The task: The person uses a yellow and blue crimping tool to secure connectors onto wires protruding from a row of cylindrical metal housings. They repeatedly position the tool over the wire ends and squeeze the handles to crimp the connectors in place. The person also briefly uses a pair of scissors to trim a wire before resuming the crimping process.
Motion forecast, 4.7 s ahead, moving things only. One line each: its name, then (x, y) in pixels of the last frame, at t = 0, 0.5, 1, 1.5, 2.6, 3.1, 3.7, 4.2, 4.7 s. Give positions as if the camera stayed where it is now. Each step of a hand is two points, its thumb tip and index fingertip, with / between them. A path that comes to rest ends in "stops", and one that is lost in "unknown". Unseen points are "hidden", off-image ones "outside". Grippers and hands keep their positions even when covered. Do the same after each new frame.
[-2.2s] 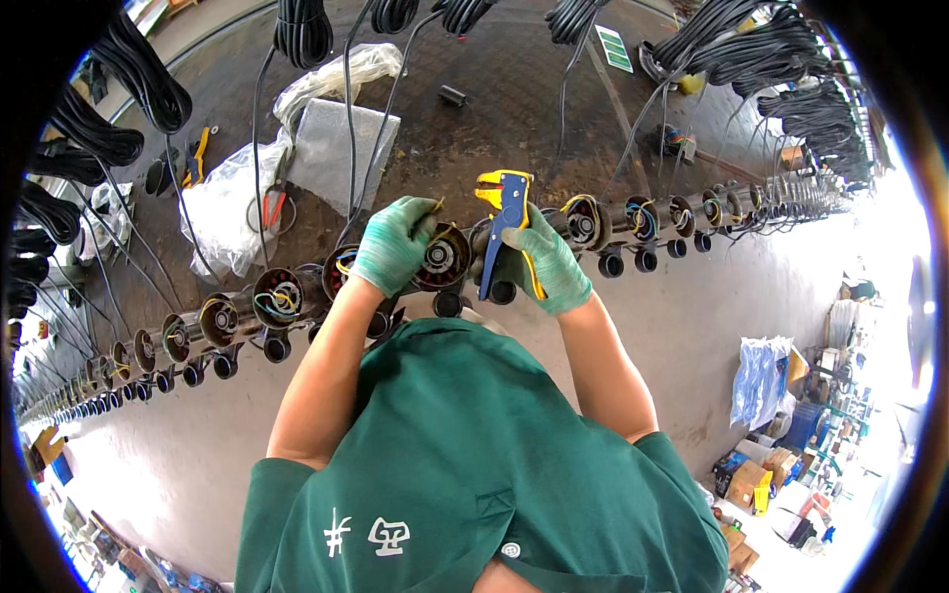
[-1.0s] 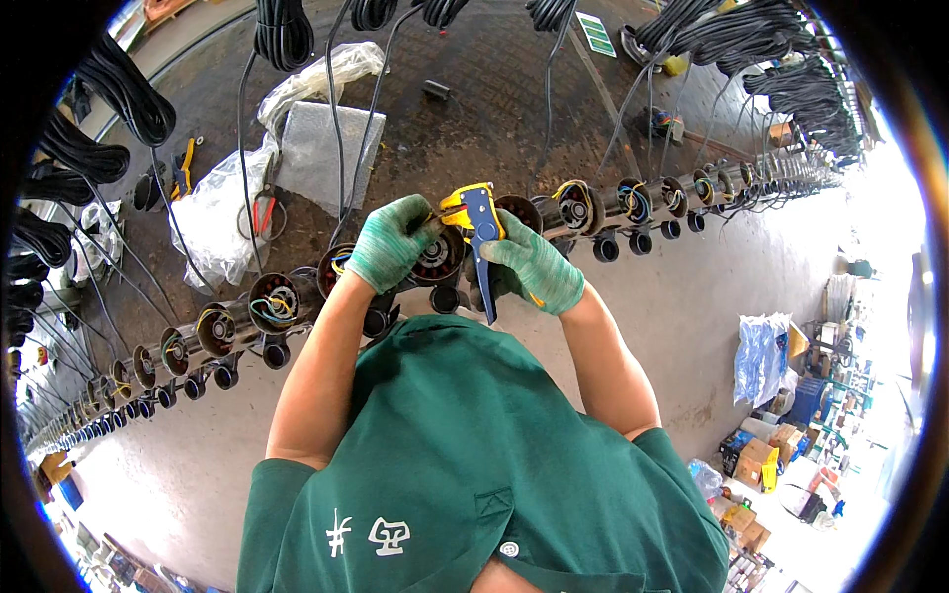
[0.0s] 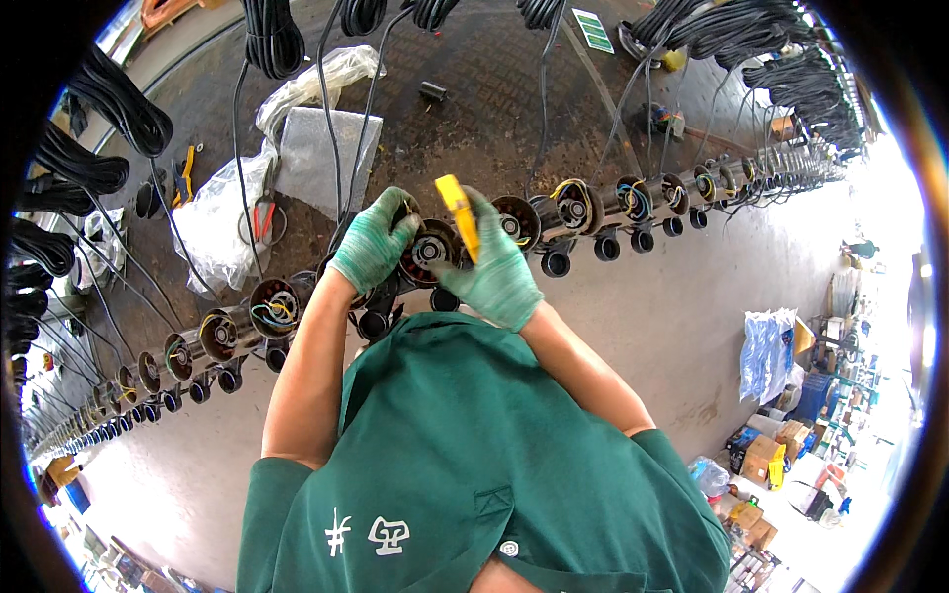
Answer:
yellow and blue crimping tool: (463, 219) (462, 190) (491, 229) (482, 236) (486, 237) (473, 233) (476, 236) (445, 193) (490, 214)
left hand: (415, 221)/(413, 206) (429, 238)/(428, 215) (427, 225)/(427, 212) (425, 227)/(428, 214) (418, 224)/(416, 209) (424, 229)/(424, 211) (427, 226)/(423, 211) (435, 238)/(429, 222) (422, 224)/(422, 211)
right hand: (436, 271)/(464, 190) (448, 213)/(451, 177) (486, 244)/(474, 211) (480, 241)/(470, 236) (482, 249)/(463, 219) (467, 239)/(455, 221) (472, 246)/(460, 217) (438, 224)/(448, 177) (479, 229)/(469, 190)

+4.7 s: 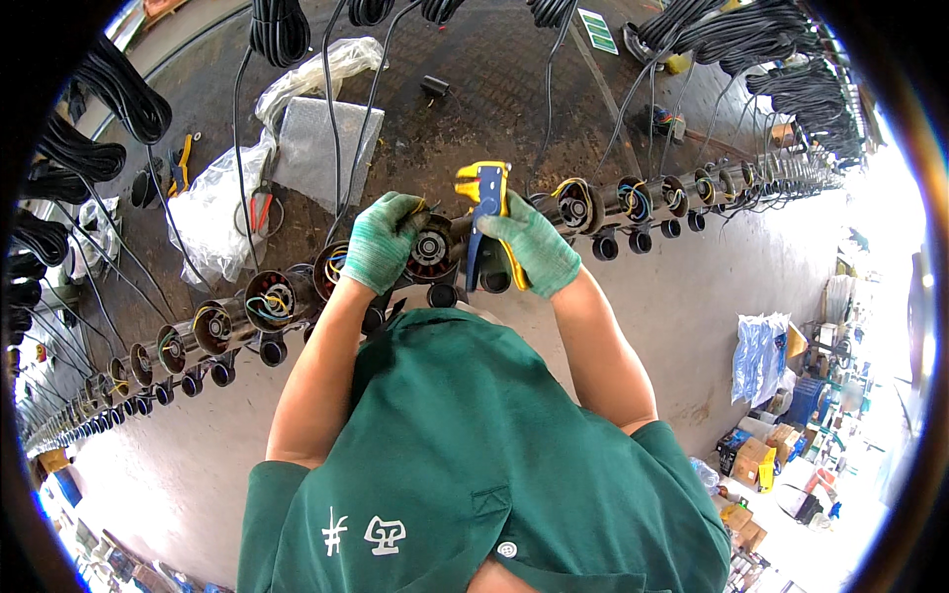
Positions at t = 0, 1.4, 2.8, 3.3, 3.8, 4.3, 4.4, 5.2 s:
yellow and blue crimping tool: (489, 211) (600, 223) (575, 250) (558, 257) (556, 299) (540, 303) (540, 303) (570, 297)
left hand: (420, 219)/(420, 206) (430, 211)/(412, 167) (486, 240)/(490, 227) (510, 243)/(511, 230) (511, 260)/(520, 253) (513, 260)/(524, 254) (513, 260)/(523, 254) (509, 253)/(538, 231)
right hand: (478, 225)/(469, 185) (592, 239)/(598, 196) (572, 278)/(571, 229) (559, 275)/(553, 232) (555, 319)/(545, 284) (536, 310)/(534, 286) (536, 308)/(534, 285) (566, 306)/(561, 281)

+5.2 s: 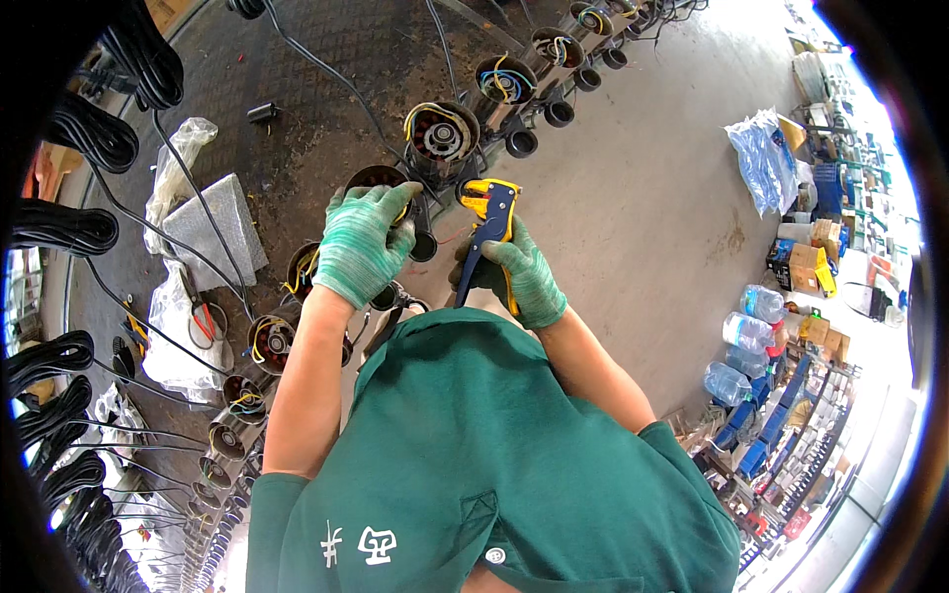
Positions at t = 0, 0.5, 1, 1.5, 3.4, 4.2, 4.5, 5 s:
yellow and blue crimping tool: (492, 230) (484, 233) (480, 234) (442, 199) (475, 209) (459, 216) stops
left hand: (401, 227)/(415, 188) (385, 222)/(406, 203) (395, 229)/(414, 208) (385, 223)/(406, 200) (410, 200)/(405, 192) (414, 204)/(408, 191) stops
right hand: (488, 245)/(478, 216) (475, 249)/(474, 221) (472, 252)/(469, 222) (423, 247)/(436, 182) (467, 216)/(456, 190) (450, 232)/(451, 209) (456, 231)/(452, 205) (460, 224)/(454, 206)

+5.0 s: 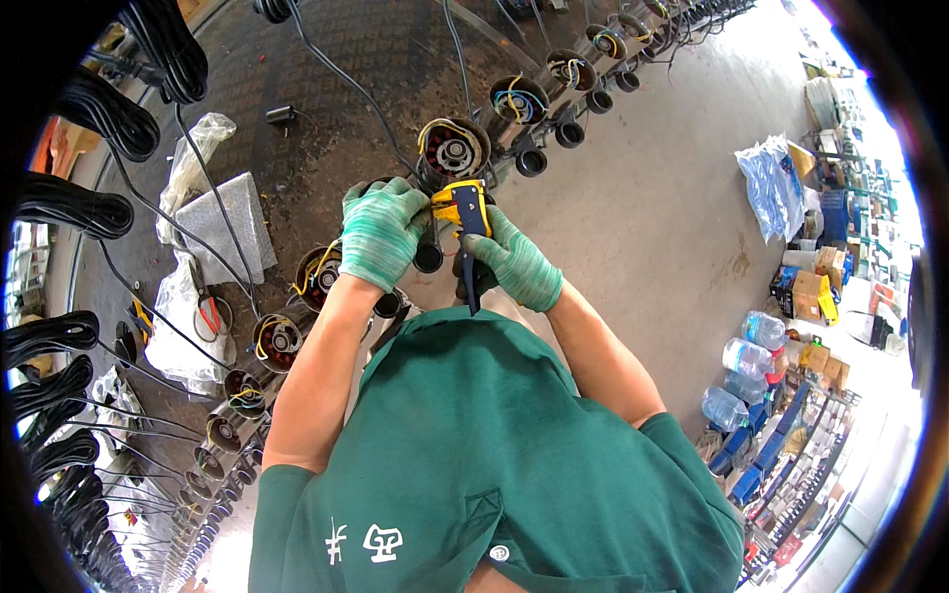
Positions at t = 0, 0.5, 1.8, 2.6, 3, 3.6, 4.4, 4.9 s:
yellow and blue crimping tool: (472, 231) (486, 238) (495, 234) (442, 276) (439, 274) (479, 270) (537, 181) (536, 160)
left hand: (423, 218)/(423, 203) (424, 214)/(422, 203) (382, 245)/(382, 231) (389, 251)/(394, 236) (389, 250)/(395, 234) (393, 249)/(396, 235) (422, 144)/(408, 129) (462, 145)/(469, 126)
right hand: (466, 238)/(462, 220) (485, 238)/(471, 220) (488, 241)/(481, 222) (432, 302)/(435, 261) (427, 296)/(431, 259) (470, 293)/(465, 253) (534, 207)/(522, 172) (541, 187)/(521, 157)

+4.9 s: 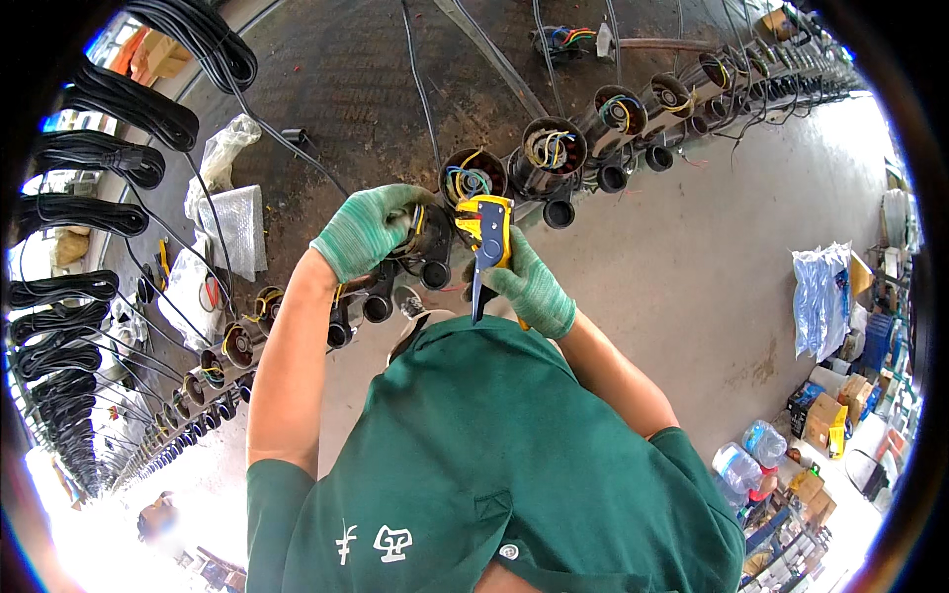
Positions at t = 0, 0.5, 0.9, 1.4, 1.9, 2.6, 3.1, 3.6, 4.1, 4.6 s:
yellow and blue crimping tool: (491, 245) (480, 251) (460, 255) (458, 254) (468, 251) (377, 240) (391, 226) (449, 198) (468, 229) (474, 243)
left hand: (408, 221)/(425, 199) (407, 217)/(409, 201) (411, 222)/(409, 209) (412, 226)/(411, 214) (401, 214)/(404, 198) (370, 189)/(393, 182) (391, 203)/(392, 188) (406, 222)/(416, 210) (399, 225)/(404, 212) (400, 217)/(399, 197)
right hand: (482, 277)/(480, 237) (471, 280)/(472, 236) (455, 277)/(448, 234) (449, 272)/(445, 231) (449, 281)/(458, 239) (399, 252)/(399, 229) (380, 255)/(388, 220) (440, 211)/(442, 193) (446, 252)/(451, 216) (481, 250)/(467, 216)

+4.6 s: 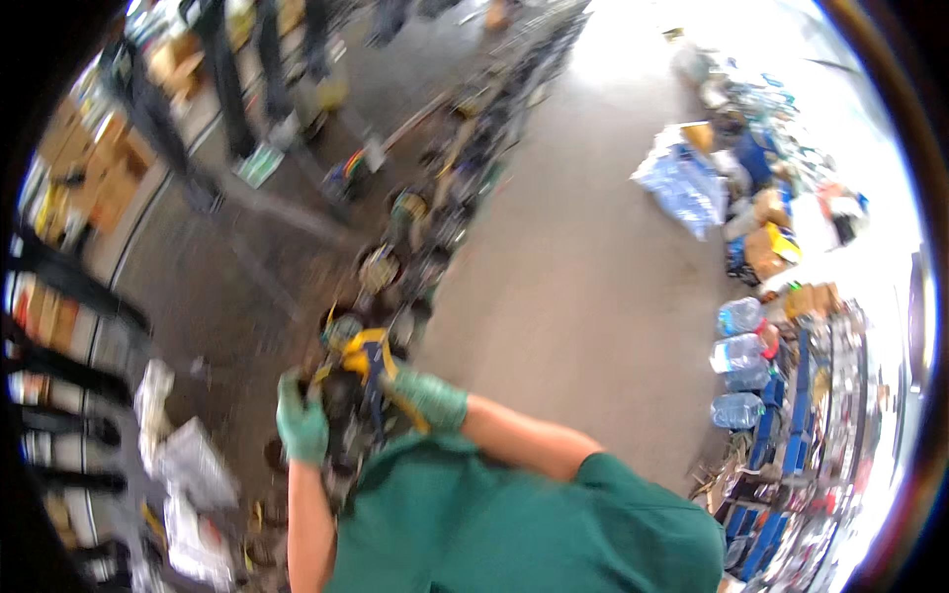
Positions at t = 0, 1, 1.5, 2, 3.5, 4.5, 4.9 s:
yellow and blue crimping tool: (374, 371) (369, 386) (378, 383) (368, 385) (352, 342) (307, 357) (364, 334)
left hand: (314, 387)/(304, 372) (326, 383)/(319, 375) (326, 385)/(321, 375) (326, 385)/(320, 375) (330, 387)/(326, 375) (327, 379)/(323, 365) (326, 376)/(325, 360)
right hand: (379, 372)/(358, 356) (363, 394)/(353, 378) (379, 392)/(363, 377) (369, 400)/(352, 381) (345, 366)/(348, 324) (327, 369)/(307, 346) (356, 355)/(347, 334)

